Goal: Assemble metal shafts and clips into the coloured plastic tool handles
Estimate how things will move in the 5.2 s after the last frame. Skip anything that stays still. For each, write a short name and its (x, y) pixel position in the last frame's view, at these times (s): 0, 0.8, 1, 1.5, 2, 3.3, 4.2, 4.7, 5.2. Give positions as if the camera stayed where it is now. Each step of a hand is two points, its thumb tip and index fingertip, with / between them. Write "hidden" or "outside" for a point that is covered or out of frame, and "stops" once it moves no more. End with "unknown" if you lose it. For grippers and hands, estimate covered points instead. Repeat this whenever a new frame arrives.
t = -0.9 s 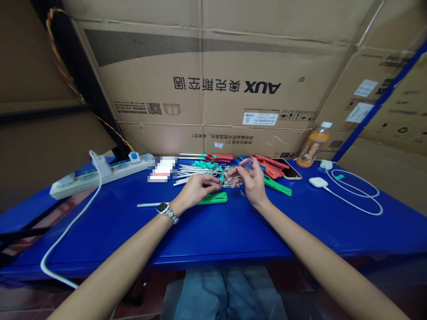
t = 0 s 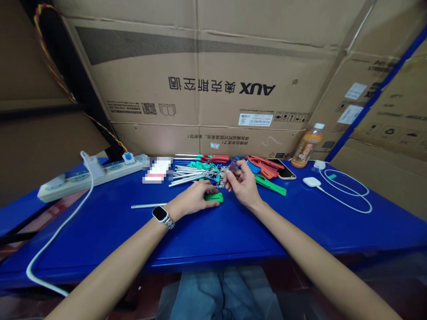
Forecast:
small screwdriver with clear purple handle: (230, 172) (223, 173) (223, 174) (224, 171) hidden hidden (225, 171) (223, 176) (223, 177)
left hand: (220, 204)/(221, 195) (219, 172)/(219, 170) (235, 162)/(227, 164) (229, 164)/(232, 164) (232, 165)/(233, 164) (232, 165)/(232, 168) (217, 164)/(218, 157) (225, 200)/(225, 196) (224, 200)/(224, 196)
right hand: (226, 172)/(230, 170) (218, 177)/(222, 177) (218, 177)/(219, 171) (220, 173)/(225, 174) (221, 174)/(223, 176) (218, 176)/(219, 173) (217, 175)/(231, 174) (225, 167)/(215, 159) (221, 163)/(224, 165)

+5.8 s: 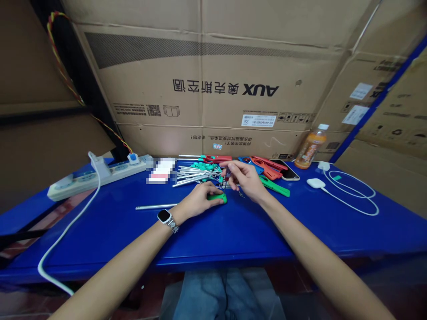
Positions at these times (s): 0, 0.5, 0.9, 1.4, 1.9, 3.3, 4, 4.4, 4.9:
green utility lighter with metal shaft: (213, 197) (212, 198) (213, 198) (213, 198) (205, 201) (214, 171) (212, 154) stops
small screwdriver with clear purple handle: (225, 179) (226, 179) (225, 179) (225, 179) (227, 179) (228, 207) stops
left hand: (228, 201)/(227, 196) (227, 201)/(227, 196) (226, 202)/(226, 196) (227, 202)/(226, 196) (207, 209)/(208, 194) (211, 176)/(217, 168) (201, 157)/(204, 157) (198, 158)/(201, 156) (200, 154)/(203, 154)
right hand: (228, 163)/(224, 168) (229, 163)/(225, 166) (222, 166)/(233, 166) (223, 166)/(238, 167) (224, 165)/(234, 168) (217, 178)/(214, 172) (221, 158)/(222, 155) (224, 157)/(223, 154) (220, 157)/(218, 152)

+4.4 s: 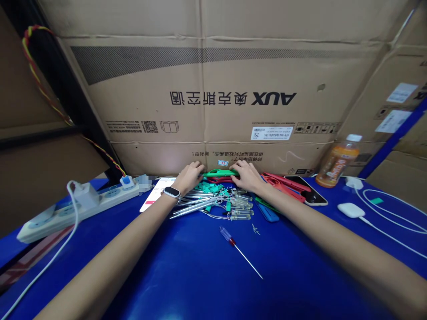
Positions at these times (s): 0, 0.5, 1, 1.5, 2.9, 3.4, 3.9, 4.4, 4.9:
green utility lighter with metal shaft: (218, 173) (215, 173) (221, 196) (242, 198) (225, 214) (227, 213) (225, 218) (227, 224) (226, 229)
left hand: (201, 176)/(205, 173) (203, 173)/(207, 172) (205, 195)/(212, 192) (208, 187)/(209, 188) (184, 179)/(187, 184) (190, 180)/(190, 183) (194, 185)/(195, 186) (200, 209)/(197, 205) (215, 232)/(221, 226)
right hand: (232, 176)/(230, 171) (227, 176)/(224, 169) (223, 204)/(223, 190) (242, 206)/(245, 197) (228, 222)/(230, 206) (226, 221)/(223, 203) (225, 226)/(226, 216) (226, 235)/(220, 222) (226, 241)/(218, 218)

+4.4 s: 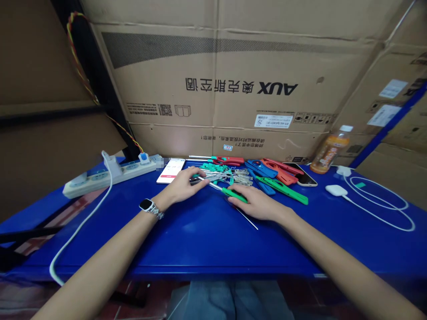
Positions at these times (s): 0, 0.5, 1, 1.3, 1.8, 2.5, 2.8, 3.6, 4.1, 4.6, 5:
green utility lighter with metal shaft: (230, 193) (230, 195) (227, 194) (225, 192) (232, 189) (232, 187) (232, 187) (228, 187) (228, 187) (225, 174) (224, 165)
left hand: (208, 180)/(205, 178) (221, 197)/(226, 194) (222, 197)/(223, 197) (223, 194)/(223, 198) (199, 166)/(200, 167) (202, 167)/(203, 170) (204, 168)/(206, 166) (229, 186)/(226, 187) (230, 186)/(228, 187) (211, 169)/(211, 168) (206, 172)/(208, 163)
right hand: (230, 200)/(224, 192) (230, 202)/(223, 188) (230, 199)/(227, 195) (224, 197)/(228, 195) (230, 191)/(234, 191) (230, 189)/(232, 190) (230, 189)/(232, 190) (230, 197)/(225, 181) (225, 194)/(222, 185) (236, 184)/(232, 179) (238, 173)/(236, 166)

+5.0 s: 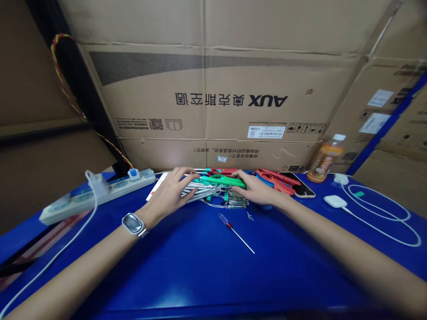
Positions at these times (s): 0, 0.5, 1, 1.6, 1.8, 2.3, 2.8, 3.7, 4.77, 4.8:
green utility lighter with metal shaft: (217, 180) (216, 168) (219, 168) (218, 170) (218, 173) (219, 171) (219, 172) (219, 176) (221, 179) (221, 179)
left hand: (198, 189)/(200, 179) (199, 168)/(201, 169) (202, 171)/(203, 170) (202, 173)/(203, 173) (201, 175)/(203, 175) (204, 175)/(203, 176) (212, 181)/(212, 182) (199, 177)/(201, 180) (209, 195)/(210, 196) (210, 198)/(210, 198)
right hand: (233, 188)/(230, 180) (228, 171)/(227, 167) (233, 171)/(232, 167) (233, 172)/(231, 166) (233, 176)/(231, 169) (234, 176)/(232, 170) (233, 178)/(232, 172) (235, 180)/(229, 174) (232, 192)/(229, 190) (233, 193)/(230, 192)

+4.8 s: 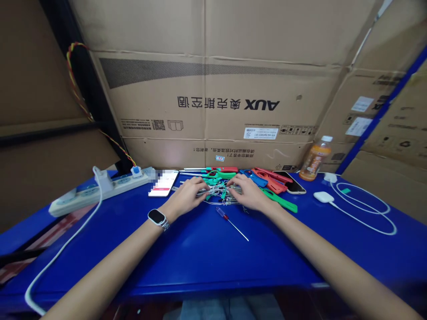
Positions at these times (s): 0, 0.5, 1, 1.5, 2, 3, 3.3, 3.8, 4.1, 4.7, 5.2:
green plastic handle shell half: (281, 202) (264, 193) (267, 192) (205, 207) (207, 214) (204, 180) (211, 220) (211, 227) stops
green plastic handle shell half: hidden (266, 194) (271, 194) (206, 209) (208, 217) (219, 198) (216, 185) stops
metal shaft with wired lighter mechanism: hidden hidden hidden hidden hidden hidden hidden hidden (209, 191) (213, 187) (212, 201)
left hand: (208, 194)/(209, 194) (247, 190)/(249, 188) (252, 190)/(255, 187) (202, 211)/(201, 204) (204, 221)/(203, 210) (177, 182)/(171, 200) (197, 208)/(181, 221) (199, 194)/(200, 194) (204, 191)/(203, 194) (206, 188)/(208, 185) (210, 205)/(210, 203)
right hand: (230, 190)/(227, 188) (266, 199)/(266, 189) (271, 199)/(265, 192) (214, 211)/(207, 208) (214, 217)/(209, 211) (222, 200)/(223, 195) (225, 187)/(226, 183) (229, 185)/(227, 183) (233, 197)/(233, 194) (225, 193)/(226, 187) (216, 211)/(221, 215)

